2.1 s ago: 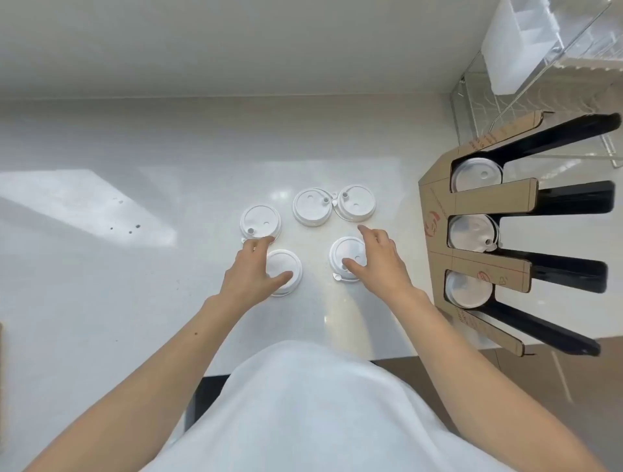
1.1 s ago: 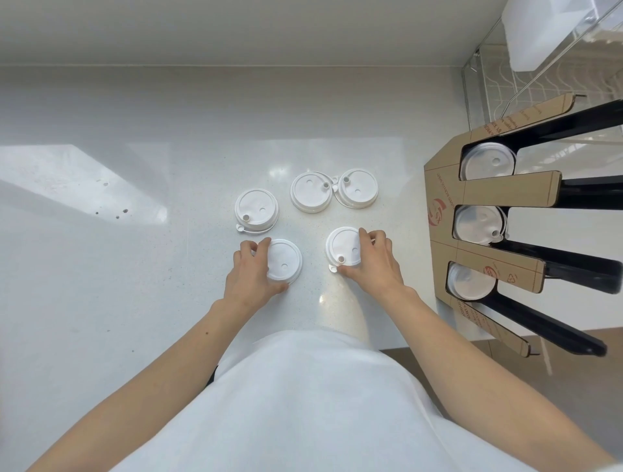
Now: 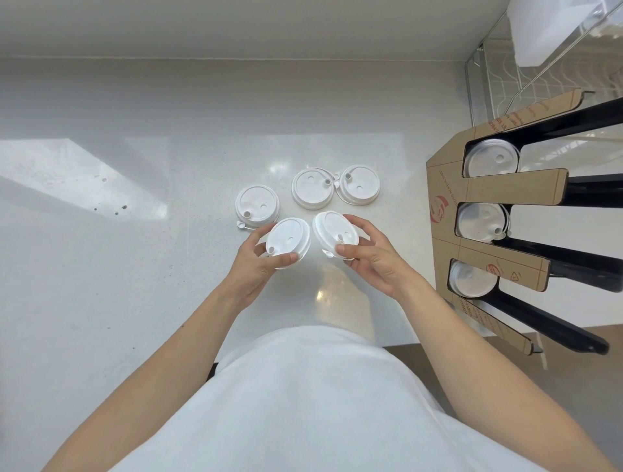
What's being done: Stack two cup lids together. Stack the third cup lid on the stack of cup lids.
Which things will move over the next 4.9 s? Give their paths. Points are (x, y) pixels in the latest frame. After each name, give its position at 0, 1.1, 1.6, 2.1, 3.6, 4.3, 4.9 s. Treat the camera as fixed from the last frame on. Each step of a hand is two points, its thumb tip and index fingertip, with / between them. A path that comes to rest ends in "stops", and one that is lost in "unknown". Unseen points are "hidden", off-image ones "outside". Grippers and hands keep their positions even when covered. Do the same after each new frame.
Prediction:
white plastic cup lid: (336, 235) (328, 237) (321, 235) (313, 235) (302, 230) (296, 222) (297, 226)
left hand: (300, 262)/(284, 226) (278, 228)/(288, 219) (284, 234)/(292, 224) (291, 234)/(297, 225) (283, 227)/(286, 218) (277, 219)/(277, 213) (279, 222)/(280, 216)
right hand: (336, 252)/(338, 220) (341, 240)/(336, 223) (333, 239)/(334, 224) (327, 237)/(328, 227) (332, 212)/(337, 194) (345, 199)/(346, 168) (342, 199)/(373, 168)

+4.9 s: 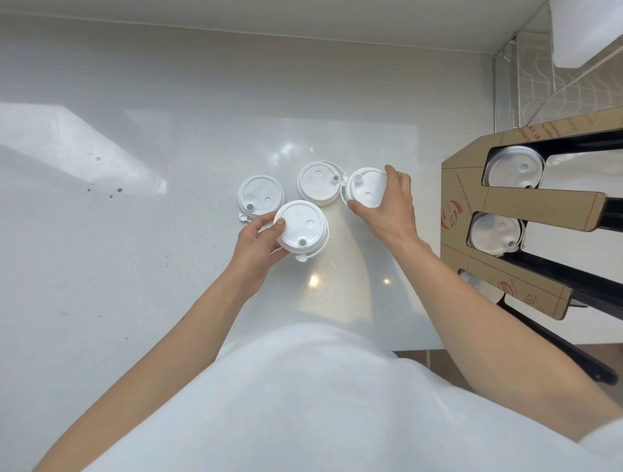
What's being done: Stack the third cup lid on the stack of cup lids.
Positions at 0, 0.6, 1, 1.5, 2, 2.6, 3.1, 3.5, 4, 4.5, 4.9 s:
white plastic cup lid: (301, 226) (296, 225) (297, 227) (299, 226) (306, 236) (306, 237) hidden hidden hidden hidden hidden
white plastic cup lid: (368, 189) (350, 218) (345, 215) (338, 237) (338, 236) (327, 235) (325, 232) (319, 221) (313, 220) (314, 215) (321, 213)
left hand: (283, 222)/(284, 214) (279, 221)/(278, 213) (280, 221)/(279, 214) (288, 221)/(288, 212) (301, 228)/(305, 220) (306, 226)/(308, 219) (311, 234)/(306, 216) (295, 221)/(301, 211) (285, 210)/(297, 213) (287, 215)/(293, 203) (299, 223)/(298, 201)
right hand: (350, 201)/(386, 168) (348, 217)/(358, 194) (345, 213)/(351, 199) (331, 226)/(348, 213) (332, 221)/(335, 206) (334, 211)/(330, 207) (332, 211)/(334, 209) (337, 218)/(338, 205) (326, 238)/(336, 209) (333, 224)/(338, 202) (344, 212)/(345, 202)

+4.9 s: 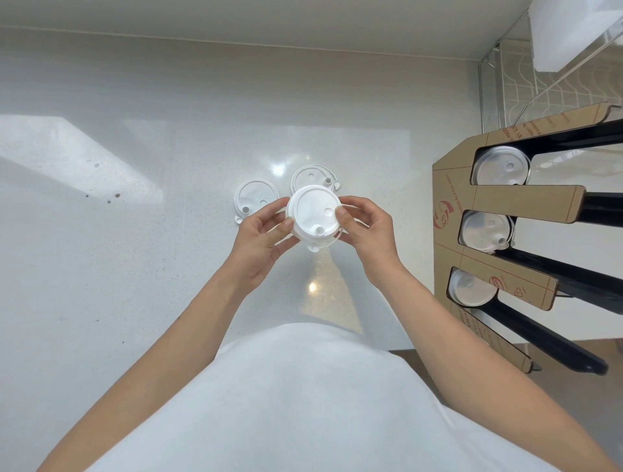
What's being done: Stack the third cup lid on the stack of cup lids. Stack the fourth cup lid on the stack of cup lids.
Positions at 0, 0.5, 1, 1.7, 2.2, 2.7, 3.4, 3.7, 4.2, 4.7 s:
white plastic cup lid: (315, 212) (305, 216) (299, 215) (269, 209) (268, 212) (270, 212) (276, 209) (279, 209) (278, 213) hidden
white plastic cup lid: (313, 178) (313, 178) (313, 178) (313, 178) (308, 188) (315, 189) (315, 202) (304, 206) (299, 207) (292, 213)
left hand: (293, 222)/(293, 202) (289, 218)/(288, 212) (281, 218)/(281, 214) (251, 214)/(252, 212) (250, 217)/(248, 214) (254, 219)/(251, 216) (263, 218)/(258, 216) (272, 217)/(269, 215) (275, 220)/(275, 213) (278, 220)/(275, 210)
right hand: (337, 211)/(338, 202) (326, 213)/(328, 203) (320, 210)/(323, 201) (315, 213)/(314, 173) (311, 211)/(321, 185) (309, 208)/(327, 185) (304, 221)/(329, 180) (291, 230)/(311, 185) (310, 204)/(316, 192) (309, 206)/(319, 206)

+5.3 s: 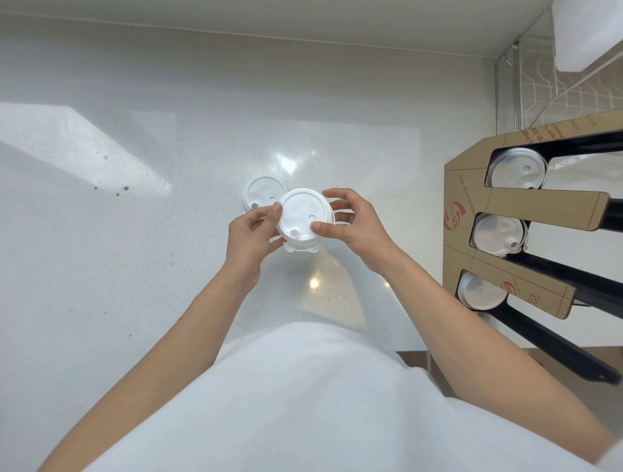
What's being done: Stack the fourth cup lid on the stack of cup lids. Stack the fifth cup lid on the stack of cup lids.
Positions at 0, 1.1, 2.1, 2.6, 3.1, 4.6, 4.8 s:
white plastic cup lid: (305, 215) (302, 208) (304, 209) (295, 207) (241, 209) (265, 208) (270, 210)
white plastic cup lid: (264, 194) (264, 194) (264, 194) (264, 194) (264, 194) (316, 196) (313, 207)
left hand: (278, 206)/(282, 212) (298, 230)/(282, 201) (297, 227)/(280, 205) (284, 218)/(276, 202) (228, 224)/(222, 214) (251, 215)/(245, 206) (258, 218)/(253, 207)
right hand: (311, 225)/(323, 197) (317, 210)/(322, 192) (318, 216)/(324, 193) (311, 209)/(316, 193) (281, 206)/(289, 168) (328, 205)/(321, 171) (326, 212)/(324, 191)

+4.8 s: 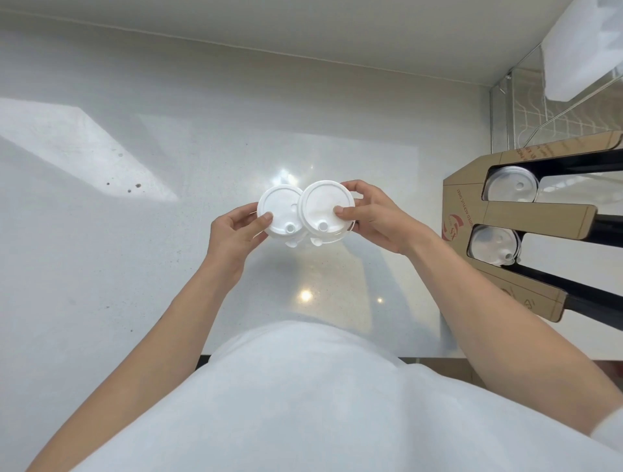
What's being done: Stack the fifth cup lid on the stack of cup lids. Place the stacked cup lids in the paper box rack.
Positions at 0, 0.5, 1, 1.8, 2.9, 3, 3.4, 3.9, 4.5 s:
white plastic cup lid: (326, 207) (324, 210) (323, 215) (322, 216) (325, 213) (326, 217) (324, 226) (342, 236) (504, 288)
left hand: (270, 217)/(264, 207) (285, 218)/(281, 205) (288, 206)/(292, 202) (313, 217)/(302, 202) (306, 217)/(309, 202) (307, 219)/(313, 206) (295, 215)/(305, 211) (319, 231)/(321, 216) (480, 279)/(464, 253)
right hand: (336, 214)/(334, 195) (335, 213)/(332, 198) (331, 211)/(324, 191) (329, 210)/(326, 188) (343, 216)/(344, 197) (344, 217)/(346, 199) (335, 240)/(344, 207) (356, 251)/(369, 226) (526, 295)/(527, 272)

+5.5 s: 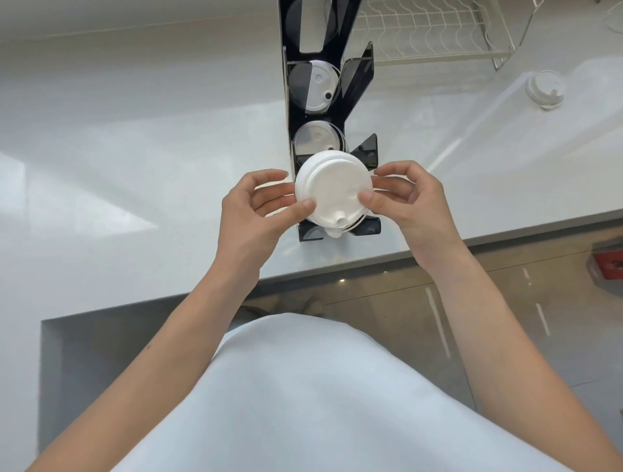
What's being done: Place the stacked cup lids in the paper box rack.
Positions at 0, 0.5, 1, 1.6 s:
white plastic cup lid: (334, 190) (328, 195) (324, 197) (320, 199)
left hand: (311, 203)/(286, 178) (307, 203)/(293, 189) (308, 201)/(298, 195) (289, 208)/(288, 205)
right hand: (360, 194)/(377, 174) (346, 195)/(360, 182) (338, 197)/(351, 189) (360, 213)/(360, 206)

